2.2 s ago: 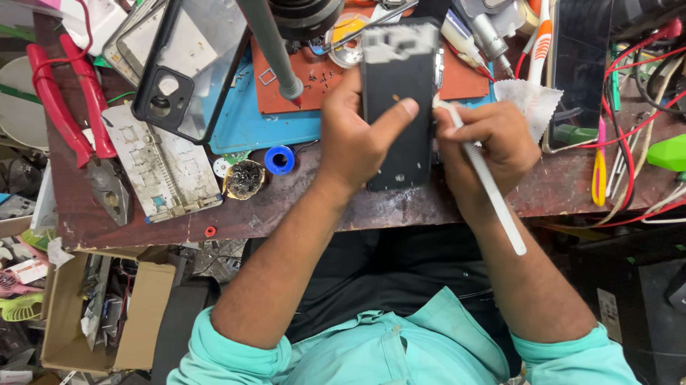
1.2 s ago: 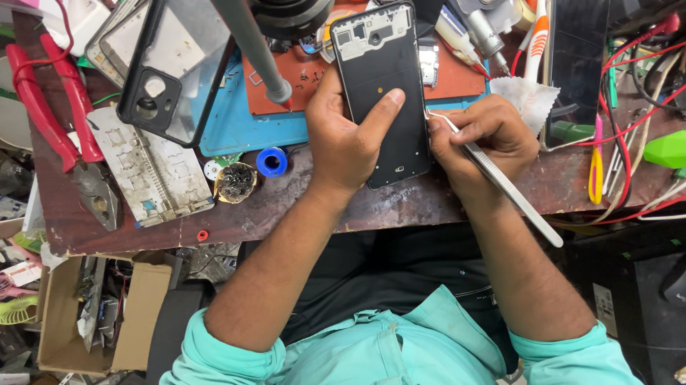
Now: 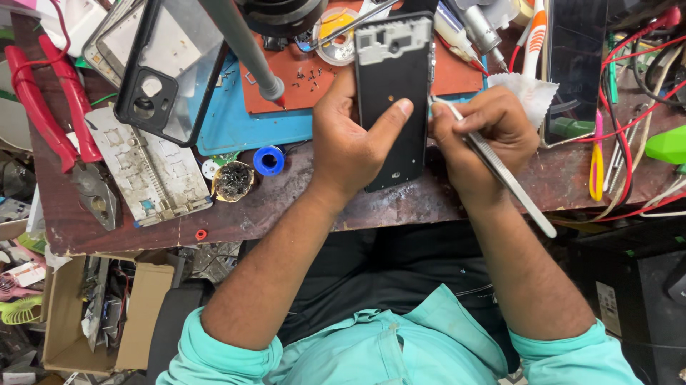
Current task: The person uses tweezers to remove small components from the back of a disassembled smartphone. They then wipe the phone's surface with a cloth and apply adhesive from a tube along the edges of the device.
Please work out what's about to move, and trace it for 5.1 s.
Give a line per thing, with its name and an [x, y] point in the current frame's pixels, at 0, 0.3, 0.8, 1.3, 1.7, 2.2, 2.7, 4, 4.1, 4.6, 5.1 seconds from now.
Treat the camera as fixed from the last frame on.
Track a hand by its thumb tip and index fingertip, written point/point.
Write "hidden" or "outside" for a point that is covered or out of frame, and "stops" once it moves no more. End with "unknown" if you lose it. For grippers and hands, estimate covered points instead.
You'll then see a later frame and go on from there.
black disassembled smartphone frame: [392, 104] [405, 112] [412, 116] [403, 111] [404, 111] [404, 108] [417, 122] [374, 88] [366, 83] stops
curved-tip metal tweezers: [494, 164] [499, 157] [511, 164] [502, 169] [502, 167] [504, 175] [510, 149] [520, 144] [512, 141] [501, 136] [487, 156]
left hand: [406, 105]/[396, 66] [415, 116]/[411, 78] [420, 122]/[418, 85] [412, 116]/[407, 77] [413, 116]/[409, 77] [412, 114]/[406, 73] [423, 129]/[421, 80] [388, 92]/[367, 61] [380, 84]/[354, 57] [381, 85]/[361, 51] [379, 82]/[362, 59]
right hand: [440, 109]/[465, 130] [456, 103]/[481, 119] [463, 101]/[489, 119] [450, 109]/[472, 129] [450, 109]/[475, 127] [445, 108]/[468, 131] [473, 96]/[495, 115] [461, 98]/[486, 103] [453, 99]/[474, 99] [437, 108]/[440, 115] [426, 119]/[433, 131]

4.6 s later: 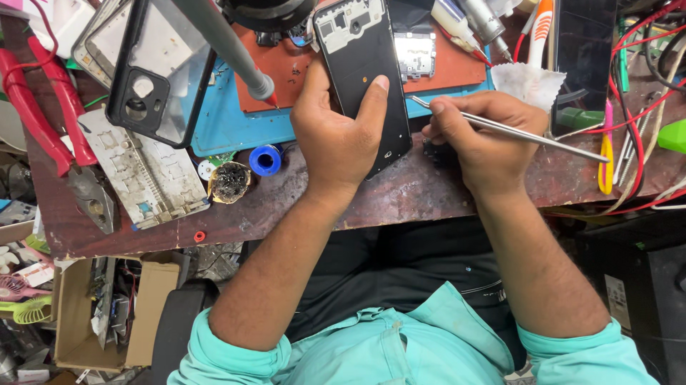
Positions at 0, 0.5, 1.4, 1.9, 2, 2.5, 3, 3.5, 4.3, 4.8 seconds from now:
curved-tip metal tweezers: [506, 128] [492, 150] [493, 146] [492, 135] [497, 142] [491, 135] [482, 151] [479, 139] [496, 141] [495, 134]
left hand: [380, 79]/[359, 44] [378, 76]/[360, 52] [383, 76]/[360, 39] [388, 79]/[368, 43] [387, 79]/[367, 42] [387, 81]/[366, 42] [387, 78]/[366, 39] [389, 80]/[371, 44] [388, 84]/[369, 47] [392, 87]/[374, 44]
right hand: [439, 101]/[442, 108] [428, 113]/[435, 125] [426, 107]/[436, 119] [433, 99]/[438, 105] [431, 105]/[440, 119] [430, 106]/[438, 92] [430, 111]/[438, 116] [428, 99]/[434, 106] [429, 101]/[439, 110] [441, 105]/[446, 110]

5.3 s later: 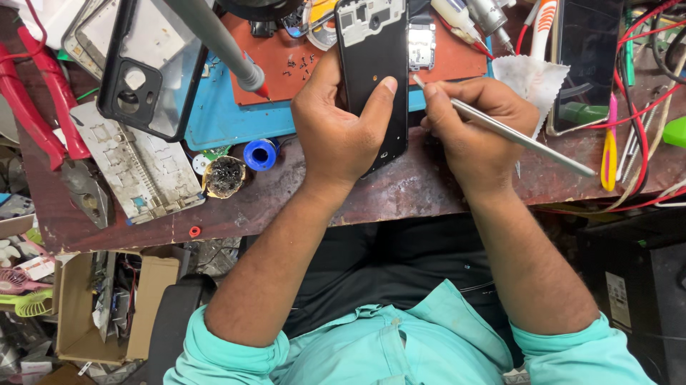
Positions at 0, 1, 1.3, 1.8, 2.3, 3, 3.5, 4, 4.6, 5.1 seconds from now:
black disassembled smartphone frame: [374, 81] [412, 116] [414, 121] [415, 123] [403, 108] [386, 93] [372, 86] stops
curved-tip metal tweezers: [501, 128] [524, 135] [528, 138] [526, 150] [516, 151] [504, 157] [491, 179] [523, 170] [522, 173] [535, 174]
left hand: [390, 80]/[370, 39] [419, 126]/[420, 82] [422, 132]/[424, 87] [421, 134]/[421, 84] [410, 118]/[406, 72] [397, 100]/[388, 66] [383, 88]/[372, 59] stops
right hand: [434, 91]/[439, 97] [484, 79]/[486, 86] [489, 77]/[495, 84] [504, 77]/[491, 62] [441, 117]/[447, 52] [427, 144]/[428, 95] [418, 152]/[414, 106] [435, 184]/[430, 167] [430, 170]/[428, 163] [438, 189]/[437, 168]

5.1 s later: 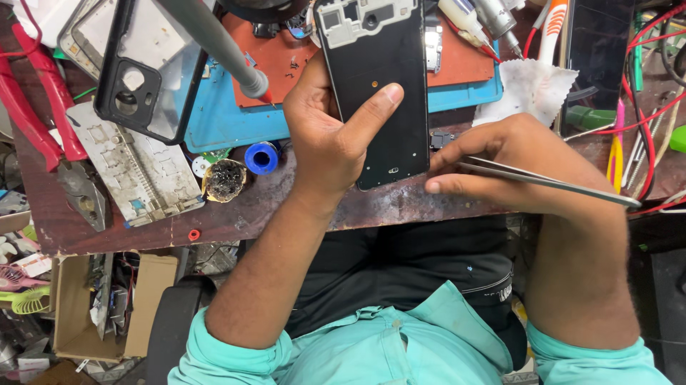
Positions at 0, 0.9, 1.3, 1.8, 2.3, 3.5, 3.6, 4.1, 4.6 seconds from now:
black disassembled smartphone frame: [378, 88] [379, 90] [388, 91] [408, 135] [410, 141] [427, 116] [430, 113] [423, 109] [421, 109]
curved-tip metal tweezers: [539, 180] [525, 169] [497, 166] [646, 126] [596, 102] [526, 123] [499, 130] [469, 125] [470, 123]
left hand: [390, 91]/[377, 63] [391, 94]/[377, 68] [400, 100]/[388, 69] [420, 136]/[426, 92] [408, 132]/[427, 100] [409, 109]/[428, 77] [410, 121]/[428, 78] [407, 120]/[423, 82] [406, 121]/[422, 83]
right hand: [440, 193]/[440, 172] [414, 183]/[432, 192] [402, 208]/[441, 182] [612, 67]/[540, 75] [535, 60]/[534, 30] [485, 104]/[496, 61] [457, 108]/[466, 77] [435, 94]/[437, 84] [435, 94]/[437, 84]

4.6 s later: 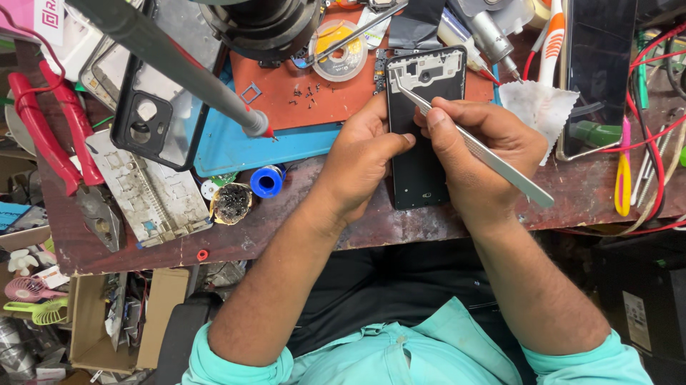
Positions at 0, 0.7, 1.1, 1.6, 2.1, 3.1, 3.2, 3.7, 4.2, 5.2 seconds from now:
curved-tip metal tweezers: [473, 143] [477, 153] [471, 145] [469, 142] [480, 137] [474, 142] [475, 144] [487, 153] [489, 152] [487, 186]
left hand: [410, 140]/[425, 104] [411, 137]/[422, 100] [411, 139]/[421, 100] [414, 139]/[424, 100] [413, 140]/[426, 97] [416, 141]/[425, 96] [415, 141]/[425, 94] [414, 140]/[423, 90] [413, 139]/[422, 93] [368, 85]/[411, 96]
right hand: [437, 115]/[439, 105] [433, 124]/[438, 125] [433, 116]/[436, 112] [431, 112]/[435, 103] [445, 107]/[445, 102] [433, 114]/[437, 108] [432, 117]/[436, 114] [440, 127]/[449, 135] [442, 123]/[449, 132] [433, 155]/[455, 161]

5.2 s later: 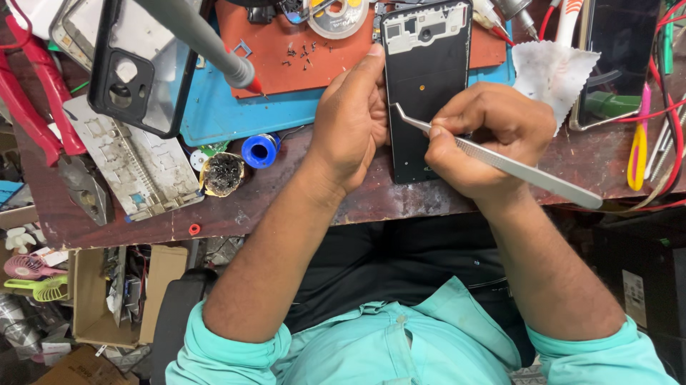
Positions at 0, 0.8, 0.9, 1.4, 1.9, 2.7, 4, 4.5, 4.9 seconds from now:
curved-tip metal tweezers: [493, 158] [481, 169] [479, 168] [485, 185] [495, 185] [498, 192] [503, 185] [504, 188] [500, 196]
left hand: [369, 49]/[415, 62] [371, 46]/[407, 70] [373, 45]/[407, 70] [380, 42]/[422, 56] [379, 52]/[417, 56] [393, 47]/[419, 70] stops
right hand: [437, 126]/[461, 132] [435, 139]/[449, 145] [435, 137]/[449, 146] [438, 156]/[450, 159] [440, 165]/[452, 171] [436, 177]/[452, 180] [441, 173]/[457, 176] [440, 175]/[457, 177] [435, 180]/[457, 183]

